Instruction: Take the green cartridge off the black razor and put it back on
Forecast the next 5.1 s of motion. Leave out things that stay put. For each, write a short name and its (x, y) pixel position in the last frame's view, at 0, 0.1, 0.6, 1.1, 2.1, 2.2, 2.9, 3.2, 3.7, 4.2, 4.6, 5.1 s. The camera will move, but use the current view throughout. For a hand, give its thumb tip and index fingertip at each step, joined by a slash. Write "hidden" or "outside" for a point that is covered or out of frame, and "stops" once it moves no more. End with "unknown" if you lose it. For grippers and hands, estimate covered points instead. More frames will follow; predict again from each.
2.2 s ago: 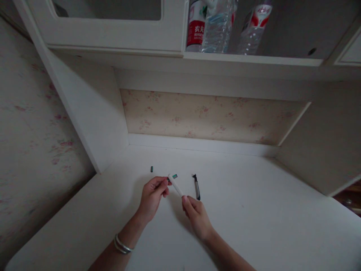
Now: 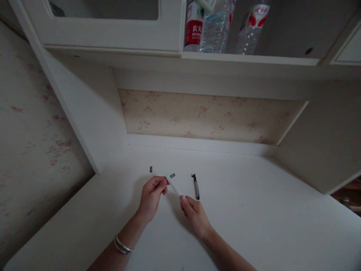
white toothbrush: (177, 191) (176, 192) (178, 190) (178, 190) (181, 189) (174, 193) (181, 189) (195, 180) (230, 186) (234, 191) (240, 191) (241, 192)
left hand: (167, 181)/(167, 180) (166, 181)/(167, 180) (166, 180)/(167, 180) (167, 181)/(167, 181) (167, 181)/(166, 181) (167, 181)/(166, 182) (166, 180)/(165, 180) (164, 178)/(164, 178) (168, 180)/(168, 179) (170, 182)/(170, 182) (171, 182)/(172, 183) (172, 183)/(173, 185)
right hand: (183, 196)/(185, 211) (183, 196)/(184, 211) (183, 195)/(185, 210) (183, 195)/(184, 210) (183, 194)/(185, 209) (182, 196)/(184, 210) (183, 195)/(185, 209) (197, 185)/(193, 193) (231, 190)/(228, 186) (238, 194)/(238, 199) (244, 195)/(243, 198) (244, 193)/(244, 192)

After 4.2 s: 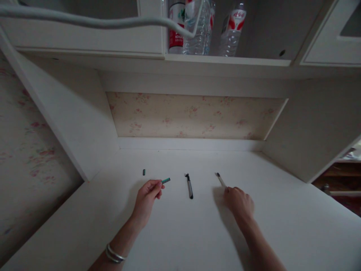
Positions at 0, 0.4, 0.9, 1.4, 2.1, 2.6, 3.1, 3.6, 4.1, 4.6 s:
white toothbrush: (225, 187) (231, 187) (232, 188) (233, 190) stops
green razor cartridge: (166, 181) (167, 181) (168, 183) (174, 190) (183, 200) (183, 202) (188, 198) (240, 181) (238, 183) (239, 183)
left hand: (161, 184)/(162, 183) (163, 184)/(163, 185) (164, 185)/(164, 187) (172, 191)/(172, 194) (181, 200)/(180, 204) (182, 201)/(180, 206) (179, 196)/(182, 195) (181, 199)/(183, 201) stops
right hand: (229, 190)/(229, 195) (235, 190)/(234, 193) (235, 188)/(235, 187) (191, 198)/(188, 189) (184, 203)/(182, 199) (184, 205)/(181, 203) (191, 200)/(188, 196) (241, 182)/(239, 182) (239, 184)/(235, 182) (239, 184)/(242, 185)

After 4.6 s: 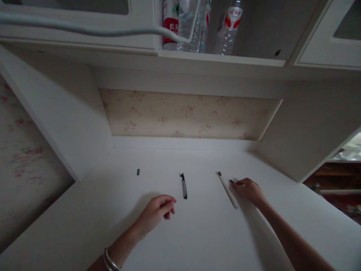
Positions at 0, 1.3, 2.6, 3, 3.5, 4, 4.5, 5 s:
green razor cartridge: (138, 172) (138, 172) (161, 180) (160, 180) (164, 185) (169, 190) (170, 192) (171, 193)
black razor handle: (184, 187) (184, 187) (185, 184) (182, 199) (175, 209) (176, 213) (174, 216) (177, 214)
left hand: (174, 202)/(177, 204) (136, 176)/(137, 168) (156, 181)/(161, 172) (154, 182)/(157, 173) (159, 187)/(163, 177) (163, 193)/(168, 182) (165, 195)/(169, 183) (166, 198)/(170, 184)
right hand: (234, 183)/(236, 185) (199, 194)/(204, 207) (185, 182)/(184, 184) (179, 190)/(176, 187) (176, 193)/(171, 202) (176, 199)/(173, 214) (174, 202)/(168, 217) (176, 196)/(174, 214)

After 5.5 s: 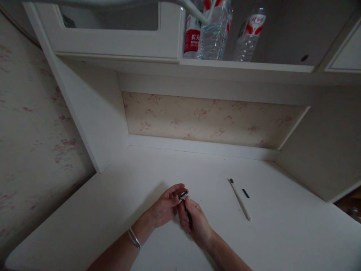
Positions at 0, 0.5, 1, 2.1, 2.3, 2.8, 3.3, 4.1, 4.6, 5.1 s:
green razor cartridge: (183, 194) (183, 196) (182, 197) (182, 201) (182, 201) (183, 194) (178, 188) (180, 194) (180, 190) (184, 190)
black razor handle: (188, 214) (189, 214) (188, 217) (191, 224) (192, 225) (193, 216) (188, 207) (190, 205) (191, 204) (192, 209)
left hand: (179, 199)/(182, 186) (178, 200)/(182, 186) (178, 202)/(183, 190) (180, 207)/(185, 198) (182, 209)/(186, 200) (179, 198)/(184, 189) (174, 193)/(178, 183) (177, 199)/(181, 187) (176, 194)/(180, 183) (179, 194)/(182, 185)
right hand: (186, 197)/(183, 212) (187, 195)/(184, 212) (186, 198)/(185, 215) (181, 201)/(186, 221) (180, 204)/(185, 221) (183, 211)/(183, 208) (182, 201)/(179, 206) (184, 200)/(177, 199) (186, 198)/(180, 196) (190, 193)/(185, 204)

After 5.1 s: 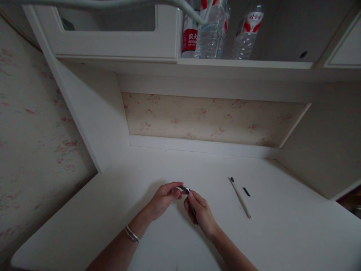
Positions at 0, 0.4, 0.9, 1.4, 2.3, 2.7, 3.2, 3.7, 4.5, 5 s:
green razor cartridge: (184, 189) (184, 189) (182, 189) (189, 179) (232, 179) stops
black razor handle: (192, 207) (190, 209) (188, 209) (199, 191) (238, 192) (238, 191) (238, 192) (240, 192) stops
left hand: (179, 192)/(182, 184) (183, 193)/(184, 188) (183, 192)/(182, 188) (183, 192)/(181, 181) (186, 199)/(188, 195) (187, 200)/(188, 197) (187, 202)/(189, 199) stops
right hand: (190, 192)/(185, 202) (188, 192)/(183, 203) (186, 192)/(179, 201) (197, 191)/(194, 183) (236, 188)/(239, 192) (236, 187)/(239, 190) (236, 189)/(236, 190) (237, 189)/(236, 190) (240, 190)/(241, 192) (238, 190)/(239, 192)

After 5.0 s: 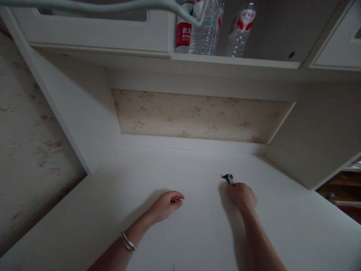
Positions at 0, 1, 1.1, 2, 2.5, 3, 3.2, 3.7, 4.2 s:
left hand: (183, 203)/(184, 200) (179, 205)/(183, 192) (178, 208)/(186, 196) (179, 207)/(188, 201) stops
right hand: (231, 186)/(232, 188) (185, 203)/(177, 200) (181, 210)/(171, 205) stops

